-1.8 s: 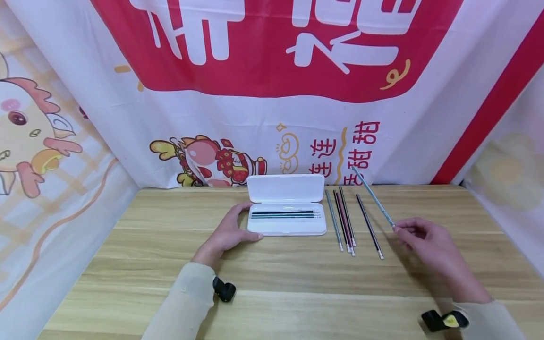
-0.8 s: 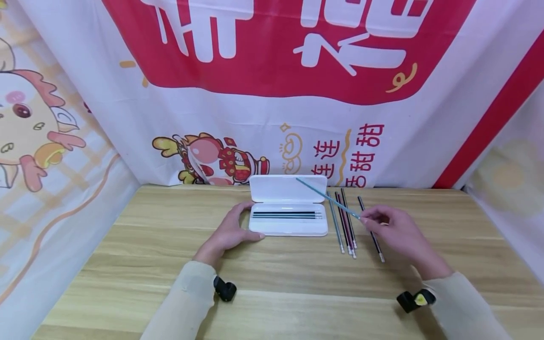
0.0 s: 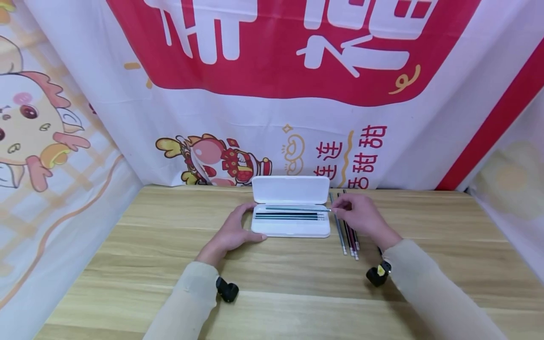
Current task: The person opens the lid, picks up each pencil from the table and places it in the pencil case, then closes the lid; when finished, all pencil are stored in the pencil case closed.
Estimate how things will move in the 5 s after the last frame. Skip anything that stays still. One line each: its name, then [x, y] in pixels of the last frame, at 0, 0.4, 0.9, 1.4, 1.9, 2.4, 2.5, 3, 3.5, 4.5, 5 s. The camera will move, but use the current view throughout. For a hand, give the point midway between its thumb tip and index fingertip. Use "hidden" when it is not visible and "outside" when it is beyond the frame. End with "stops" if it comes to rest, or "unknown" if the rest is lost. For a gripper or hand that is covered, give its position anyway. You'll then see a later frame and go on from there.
right hand: [328, 209] [324, 207] [323, 203] [322, 203] [319, 206] [318, 206] [318, 205] [330, 200] [352, 213] [378, 239] [381, 245]

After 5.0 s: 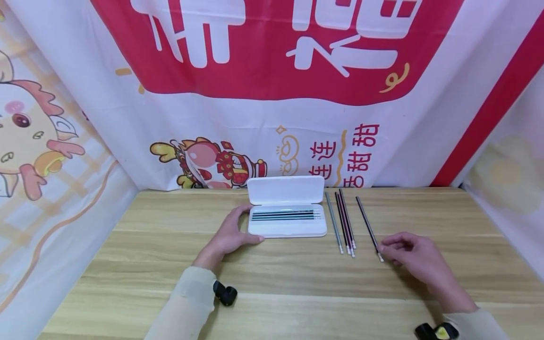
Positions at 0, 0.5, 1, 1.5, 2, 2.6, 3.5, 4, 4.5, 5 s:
dark blue pencil: [370, 229] [370, 229] [369, 228] [363, 225] [364, 224] [367, 211] [355, 200] [323, 202] [309, 206] [311, 210]
right hand: [377, 242] [375, 247] [375, 249] [376, 251] [378, 250] [380, 241] [372, 230] [349, 220] [336, 214] [337, 212]

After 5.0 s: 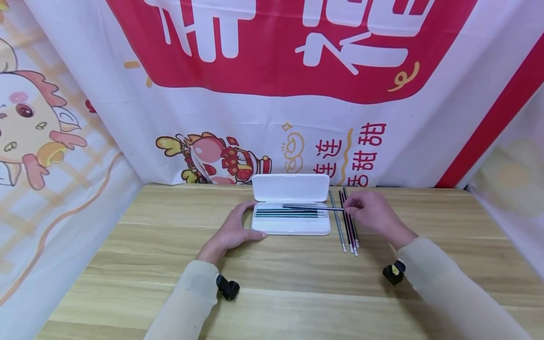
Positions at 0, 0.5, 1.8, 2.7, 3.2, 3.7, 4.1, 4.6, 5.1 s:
dark blue pencil: [315, 208] [313, 208] [291, 204] stops
right hand: [341, 210] [337, 208] [317, 203] [317, 204] [324, 198] [336, 198] [348, 211] [353, 225] [352, 230]

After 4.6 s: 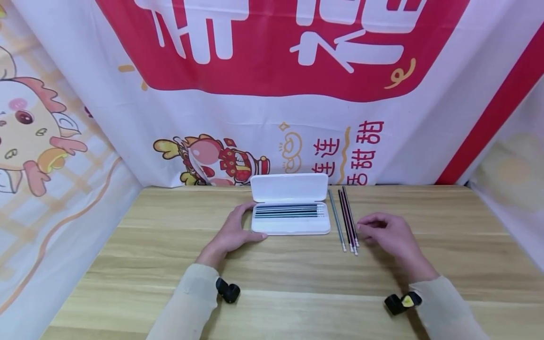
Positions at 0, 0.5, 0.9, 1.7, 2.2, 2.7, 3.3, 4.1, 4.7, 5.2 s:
black pencil: [351, 216] [351, 216] [351, 216] [351, 216] [355, 218] [356, 211] [357, 201] [353, 194] [325, 190] [298, 202]
right hand: [352, 224] [352, 229] [351, 231] [353, 233] [357, 238] [361, 234] [360, 224] [359, 218] [344, 212] [324, 209]

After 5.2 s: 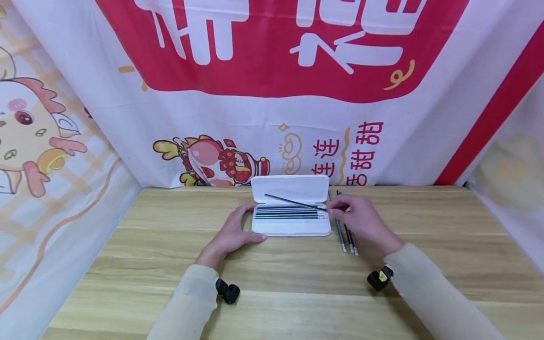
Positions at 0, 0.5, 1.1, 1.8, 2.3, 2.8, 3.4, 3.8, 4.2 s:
black pencil: [298, 202] [288, 213] [287, 214] [288, 214] [289, 214] [289, 214] [289, 214] hidden hidden
right hand: [324, 210] [313, 212] [310, 215] [311, 214] [325, 205] [340, 213] [345, 225] [349, 231] [349, 235]

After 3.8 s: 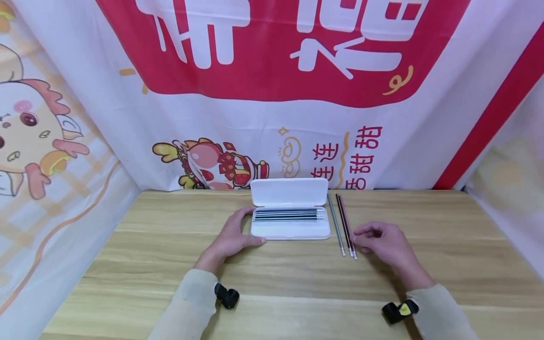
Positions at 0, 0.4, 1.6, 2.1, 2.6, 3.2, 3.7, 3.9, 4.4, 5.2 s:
red pencil: [347, 226] [346, 226] [350, 228] [350, 227] [352, 223] [356, 219] [359, 213] [359, 212] [347, 210] [303, 209]
right hand: [348, 235] [348, 239] [348, 245] [351, 243] [352, 238] [357, 232] [358, 227] [359, 224] [348, 225] [322, 221]

